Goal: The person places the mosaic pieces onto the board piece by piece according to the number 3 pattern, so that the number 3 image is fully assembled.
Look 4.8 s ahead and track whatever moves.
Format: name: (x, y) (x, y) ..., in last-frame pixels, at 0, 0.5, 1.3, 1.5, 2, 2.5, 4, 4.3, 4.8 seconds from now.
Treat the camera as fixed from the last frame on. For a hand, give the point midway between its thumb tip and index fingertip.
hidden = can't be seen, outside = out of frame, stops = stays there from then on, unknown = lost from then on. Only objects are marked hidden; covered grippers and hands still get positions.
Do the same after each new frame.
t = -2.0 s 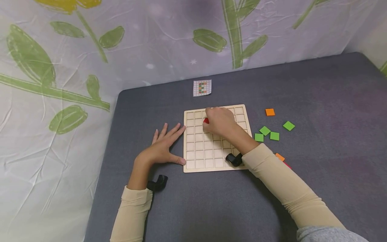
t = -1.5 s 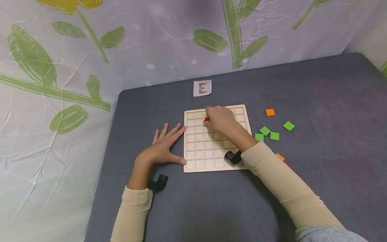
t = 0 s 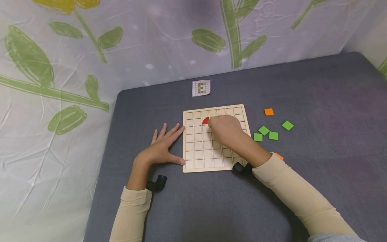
right hand: (211, 130) (224, 133) (246, 135) (249, 138) (254, 141) stops

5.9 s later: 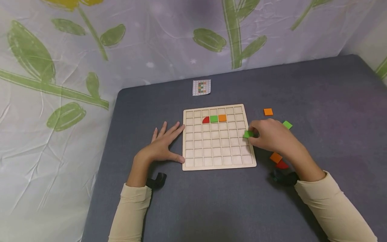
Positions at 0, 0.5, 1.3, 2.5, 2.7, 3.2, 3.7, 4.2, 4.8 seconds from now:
green square tile: (249, 134) (233, 130) (224, 129) (216, 127) (215, 127) (213, 127) (209, 128) stops
right hand: (246, 137) (233, 132) (223, 131) (215, 129) (214, 129) (212, 130) (209, 131) stops

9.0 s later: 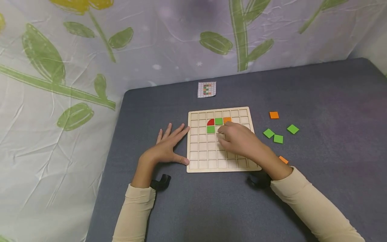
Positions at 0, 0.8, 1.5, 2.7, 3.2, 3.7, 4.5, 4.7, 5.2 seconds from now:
orange square tile: (283, 161) hidden hidden (282, 160) (281, 158) (279, 155) (271, 151) (269, 150) (265, 149)
right hand: (217, 138) (243, 141) (263, 150) (276, 163) (276, 161) (275, 156) (267, 152) (265, 151) (261, 149)

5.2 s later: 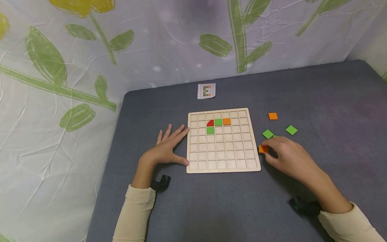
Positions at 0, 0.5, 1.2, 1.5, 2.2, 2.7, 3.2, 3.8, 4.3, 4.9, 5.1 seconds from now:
orange square tile: (264, 149) (256, 145) (248, 143) (245, 142) (236, 142) (228, 140) (224, 138) (221, 138) (217, 138) (214, 138) (213, 138)
right hand: (260, 150) (254, 147) (245, 145) (242, 144) (232, 143) (225, 141) (222, 139) (218, 138) (215, 137) (211, 139) (210, 139)

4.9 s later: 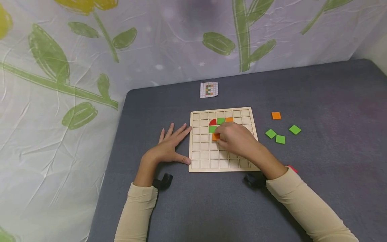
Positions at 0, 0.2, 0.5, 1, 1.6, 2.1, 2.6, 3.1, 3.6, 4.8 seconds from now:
right hand: (213, 138) (213, 139) (212, 139) (211, 140) (211, 140) (212, 141) (213, 146) (214, 149) (221, 149) (253, 140)

